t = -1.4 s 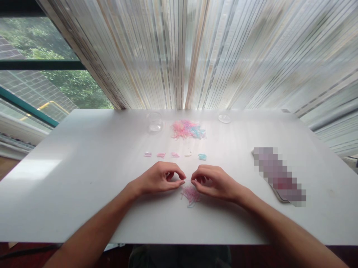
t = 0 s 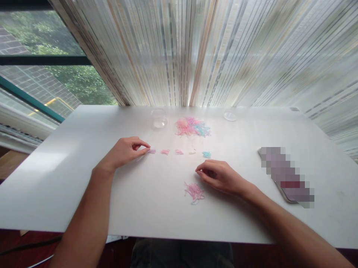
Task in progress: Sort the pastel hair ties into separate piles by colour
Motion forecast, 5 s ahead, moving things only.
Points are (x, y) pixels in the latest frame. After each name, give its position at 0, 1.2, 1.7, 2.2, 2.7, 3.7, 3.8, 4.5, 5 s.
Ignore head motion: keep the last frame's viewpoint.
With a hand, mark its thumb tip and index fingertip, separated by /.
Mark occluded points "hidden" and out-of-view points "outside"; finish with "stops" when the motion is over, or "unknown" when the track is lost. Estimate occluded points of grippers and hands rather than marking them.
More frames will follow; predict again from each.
pale yellow hair tie: hidden hidden (190, 182) (192, 176) (192, 171) (195, 151) stops
left hand: (150, 150)/(148, 150) (183, 186)/(187, 183) (182, 183)/(185, 184) (186, 176)/(188, 176) (185, 172)/(188, 172) (189, 151)/(190, 151) (188, 151)/(189, 152) (188, 154)/(189, 153) (188, 154)/(189, 154)
right hand: (200, 173)/(197, 175) (201, 182)/(197, 185) (198, 183)/(194, 183) (197, 178)/(194, 179) (199, 174)/(197, 176) (205, 163)/(203, 165) stops

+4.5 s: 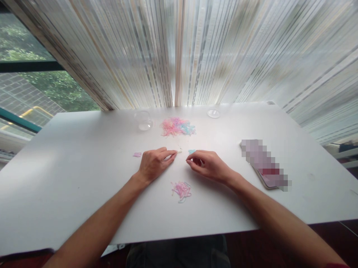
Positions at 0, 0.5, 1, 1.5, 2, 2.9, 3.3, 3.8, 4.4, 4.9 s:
left hand: (173, 154)/(176, 153) (174, 154)/(175, 154) (174, 154)/(175, 150) (177, 153)/(178, 152) (178, 153)/(179, 151) (176, 155)/(177, 149) (167, 161)/(168, 159) (173, 188)/(179, 187) (172, 186)/(174, 182) (176, 186)/(179, 184)
right hand: (189, 162)/(188, 164) (189, 164)/(188, 166) (189, 164)/(187, 166) (188, 164)/(187, 166) (188, 164)/(187, 166) (189, 164)/(187, 166) (188, 165)/(187, 167) (186, 181)/(181, 182) (184, 185)/(182, 186) (186, 178)/(184, 180)

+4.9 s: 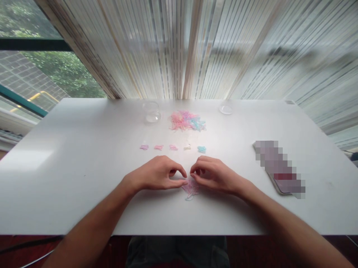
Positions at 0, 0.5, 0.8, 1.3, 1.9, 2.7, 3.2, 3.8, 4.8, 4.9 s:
pale yellow hair tie: hidden (190, 176) (193, 176) (197, 175) (192, 161) (193, 159) (188, 149) (187, 149) hidden hidden
left hand: (184, 183)/(186, 181) (186, 179)/(189, 177) (183, 180)/(188, 180) (182, 180)/(187, 180) (186, 162)/(187, 162) (187, 159)/(188, 159) (182, 150)/(183, 150) (182, 151)/(183, 148) (177, 174)/(182, 174) (176, 180)/(181, 178)
right hand: (194, 175)/(193, 177) (194, 175)/(194, 176) (198, 175)/(197, 177) (201, 171)/(201, 174) (197, 161)/(197, 164) (198, 159)/(198, 162) (202, 154)/(198, 155) (200, 156)/(198, 158) (199, 170)/(195, 172) (200, 175)/(194, 176)

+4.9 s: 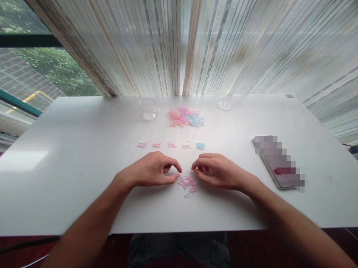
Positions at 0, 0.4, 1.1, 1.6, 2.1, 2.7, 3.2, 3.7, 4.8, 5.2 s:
purple hair tie: hidden hidden (194, 177) (194, 163) (195, 161) (194, 157) stops
left hand: (175, 177)/(180, 175) (176, 182)/(181, 181) (184, 179)/(188, 180) (189, 172)/(190, 159) (189, 163)/(191, 163) (189, 160)/(191, 159) stops
right hand: (198, 172)/(193, 173) (200, 178)/(196, 179) (201, 176)/(198, 177) (201, 162)/(199, 164) (202, 160)/(200, 164) (200, 158)/(199, 161) stops

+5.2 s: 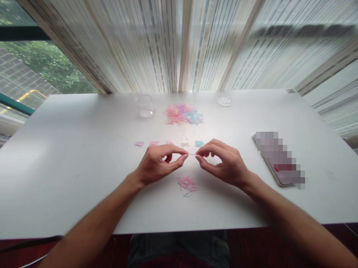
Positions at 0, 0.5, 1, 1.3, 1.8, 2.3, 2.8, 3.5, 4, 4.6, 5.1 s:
purple hair tie: (192, 154) (138, 140) (138, 143) (138, 144) (138, 144) (138, 144) (136, 151) (131, 162) (134, 161) (141, 145) (139, 147)
left hand: (186, 157)/(188, 157) (135, 139)/(133, 139) (133, 145)/(132, 145) (132, 145)/(132, 145) (133, 147)/(132, 147) (133, 147)/(133, 146) (134, 149)/(133, 148) (131, 155)/(131, 155) (130, 164)/(131, 165) (137, 145)/(136, 145) (135, 149)/(134, 149)
right hand: (200, 156)/(198, 158) (198, 157)/(196, 159) (196, 159)/(193, 161) (195, 159)/(193, 161) (195, 159)/(193, 162) (195, 160)/(193, 163) (194, 161)/(192, 164) (193, 162)/(191, 164) (190, 158)/(190, 161) (192, 158)/(192, 162) (193, 159)/(192, 162)

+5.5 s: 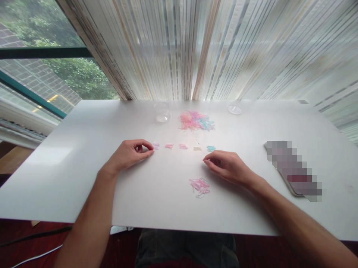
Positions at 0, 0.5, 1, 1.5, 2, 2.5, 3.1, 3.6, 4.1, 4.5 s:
purple hair tie: (156, 150) (156, 151) (157, 150) (185, 166) (196, 177) (195, 176) (196, 177) (196, 177) (196, 174) (196, 174)
left hand: (154, 152)/(151, 151) (155, 152)/(153, 151) (155, 152)/(154, 151) (177, 166)/(180, 167) (190, 177)/(193, 177) (189, 175)/(194, 178) (190, 177)/(191, 177) (192, 178)/(189, 175) (190, 174)/(193, 172) (188, 172)/(190, 172)
right hand: (207, 163)/(206, 165) (207, 163)/(206, 166) (208, 163)/(206, 166) (202, 171)/(199, 166) (201, 177)/(198, 176) (202, 178)/(199, 177) (205, 177)/(200, 177) (204, 176)/(200, 176) (204, 174)/(200, 176) (203, 173)/(200, 173)

